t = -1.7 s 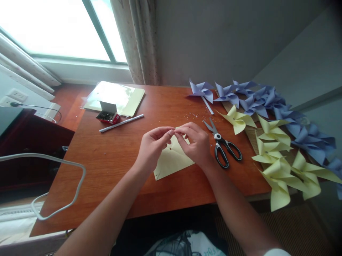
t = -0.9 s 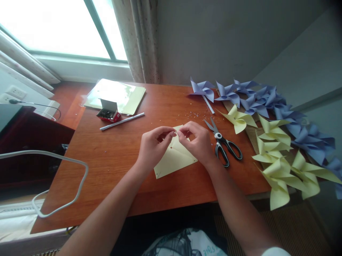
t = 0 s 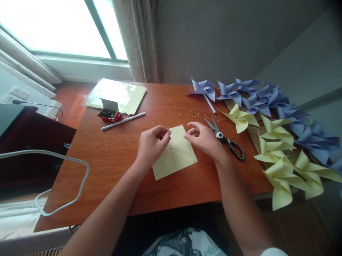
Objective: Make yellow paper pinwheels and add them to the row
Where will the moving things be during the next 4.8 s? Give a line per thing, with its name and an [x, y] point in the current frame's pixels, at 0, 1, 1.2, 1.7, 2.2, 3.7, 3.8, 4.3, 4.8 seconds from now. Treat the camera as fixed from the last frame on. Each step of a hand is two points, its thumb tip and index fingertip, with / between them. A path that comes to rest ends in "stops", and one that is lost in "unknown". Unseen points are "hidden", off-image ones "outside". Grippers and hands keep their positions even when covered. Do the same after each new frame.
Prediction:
yellow pinwheel paper: [171, 149] [190, 138] [178, 138] [178, 138] [179, 134] [180, 133] [180, 133] [177, 132] [170, 127]
small metal pin: [170, 132] hidden hidden hidden [180, 134] [181, 132] [180, 132] [177, 131] [171, 127]
left hand: [169, 133]/[170, 137] [173, 134]/[168, 138] [177, 138]/[174, 136] [180, 143]/[175, 133] [176, 139]/[179, 133] [174, 134]/[177, 129] [174, 133]/[176, 128] [172, 133]/[173, 129] [169, 130]/[169, 127]
right hand: [184, 136]/[186, 127] [202, 125]/[199, 123] [189, 130]/[189, 126] [186, 131]/[187, 128] [187, 129]/[190, 127] [189, 128]/[191, 127] [188, 128]/[191, 128] [193, 123]/[197, 112] [166, 152]/[159, 150]

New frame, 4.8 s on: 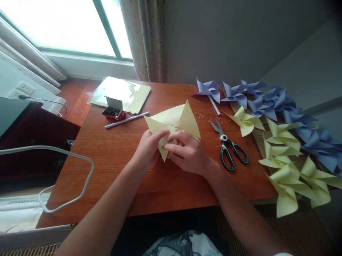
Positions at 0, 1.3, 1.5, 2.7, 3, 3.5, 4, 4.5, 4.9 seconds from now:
yellow pinwheel paper: [175, 127] [177, 128] [177, 128] [177, 130] [171, 127] [167, 125] [168, 126] [174, 130] [176, 131]
small metal pin: [176, 127] hidden hidden hidden [171, 128] [167, 126] [168, 126] hidden hidden
left hand: [173, 130]/[174, 128] [173, 129]/[175, 126] [173, 128]/[177, 125] [180, 135]/[177, 130] [172, 128]/[168, 122] [168, 126]/[163, 113] [168, 126]/[165, 116] [176, 133]/[172, 126] [178, 136]/[176, 130]
right hand: [169, 153]/[163, 150] [178, 134]/[185, 127] [179, 134]/[186, 127] [181, 134]/[181, 137] [199, 122]/[200, 122] [192, 129]/[189, 128] [195, 138]/[184, 138] [183, 137]/[181, 140] [181, 137]/[181, 138]

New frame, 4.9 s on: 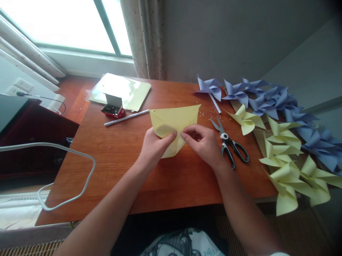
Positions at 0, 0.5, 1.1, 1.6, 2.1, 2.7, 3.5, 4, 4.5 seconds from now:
yellow pinwheel paper: [177, 129] [178, 130] [179, 130] [178, 130] [179, 133] [176, 132] [177, 130] [178, 131] [186, 139]
left hand: [179, 134]/[176, 128] [181, 136]/[177, 129] [182, 135]/[178, 131] [180, 135]/[177, 128] [180, 134]/[176, 126] [181, 133]/[176, 125] [179, 131]/[178, 124] [181, 134]/[177, 126] [182, 143]/[180, 145]
right hand: [181, 135]/[182, 136] [182, 135]/[183, 138] [183, 134]/[185, 139] [184, 133]/[185, 137] [200, 120]/[203, 118] [186, 133]/[179, 136] [186, 134]/[177, 134] [187, 137]/[178, 134] [195, 129]/[189, 121]

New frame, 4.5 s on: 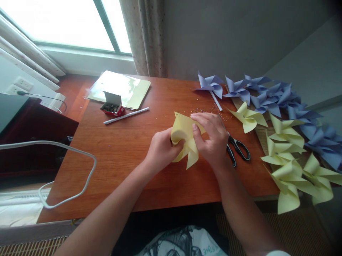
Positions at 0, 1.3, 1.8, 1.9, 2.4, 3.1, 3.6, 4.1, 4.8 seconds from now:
yellow pinwheel paper: [186, 137] [181, 134] [181, 135] [181, 135] [182, 135] [179, 131] [184, 133] [186, 136] [186, 138]
left hand: [182, 141]/[180, 143] [183, 136]/[180, 131] [183, 134]/[181, 130] [184, 134]/[181, 130] [185, 136]/[180, 130] [182, 133]/[173, 127] [185, 135]/[181, 127] [186, 143]/[184, 131] [186, 144]/[186, 132]
right hand: [196, 127]/[189, 118] [190, 130]/[182, 134] [190, 129]/[182, 132] [190, 130]/[181, 133] [192, 130]/[182, 133] [186, 131]/[185, 133] [188, 137]/[186, 132] [188, 142]/[189, 135] [187, 143]/[189, 137]

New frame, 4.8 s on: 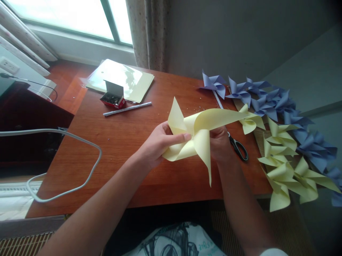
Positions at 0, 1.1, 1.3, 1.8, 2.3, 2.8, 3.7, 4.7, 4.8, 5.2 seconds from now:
yellow pinwheel paper: [192, 135] [182, 124] [182, 125] [183, 125] [183, 125] [185, 124] [192, 131] [190, 123] [189, 123] [190, 119]
left hand: [193, 141]/[192, 129] [184, 128]/[179, 125] [184, 128]/[179, 124] [185, 129]/[179, 127] [187, 128]/[181, 126] [188, 127]/[183, 119] [191, 135]/[194, 126] [188, 126]/[189, 125] [186, 126]/[191, 124] [188, 130]/[188, 129]
right hand: [193, 139]/[195, 134] [190, 127]/[186, 129] [189, 127]/[187, 129] [189, 128]/[186, 130] [190, 126]/[187, 129] [212, 116]/[209, 115] [194, 138]/[193, 133] [193, 124]/[192, 127] stops

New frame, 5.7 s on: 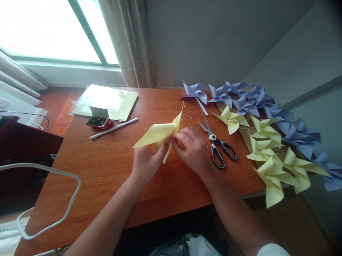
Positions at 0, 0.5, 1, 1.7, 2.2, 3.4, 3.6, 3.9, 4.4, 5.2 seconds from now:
yellow pinwheel paper: [170, 132] [168, 133] [165, 133] [102, 117] [124, 119] [148, 126] [144, 125] [146, 125] [150, 127] [155, 128]
rolled lavender paper stick: [114, 129] [114, 129] [114, 129] [124, 124] [156, 129] [168, 145] [176, 141] [176, 143] [164, 142] [155, 138]
left hand: [170, 142]/[171, 138] [168, 140]/[168, 136] [165, 139]/[165, 135] [103, 121]/[94, 115] [125, 123]/[118, 118] [148, 131]/[149, 131] [144, 129]/[146, 130] [147, 130]/[147, 129] [150, 132]/[151, 131] [155, 135]/[157, 133]
right hand: [173, 138]/[170, 140] [171, 140]/[168, 141] [172, 140]/[169, 141] [136, 129]/[133, 122] [160, 130]/[157, 127] [167, 128]/[161, 127] [180, 117]/[171, 121] [175, 121]/[170, 122] [161, 138]/[157, 137] [160, 137]/[158, 137]

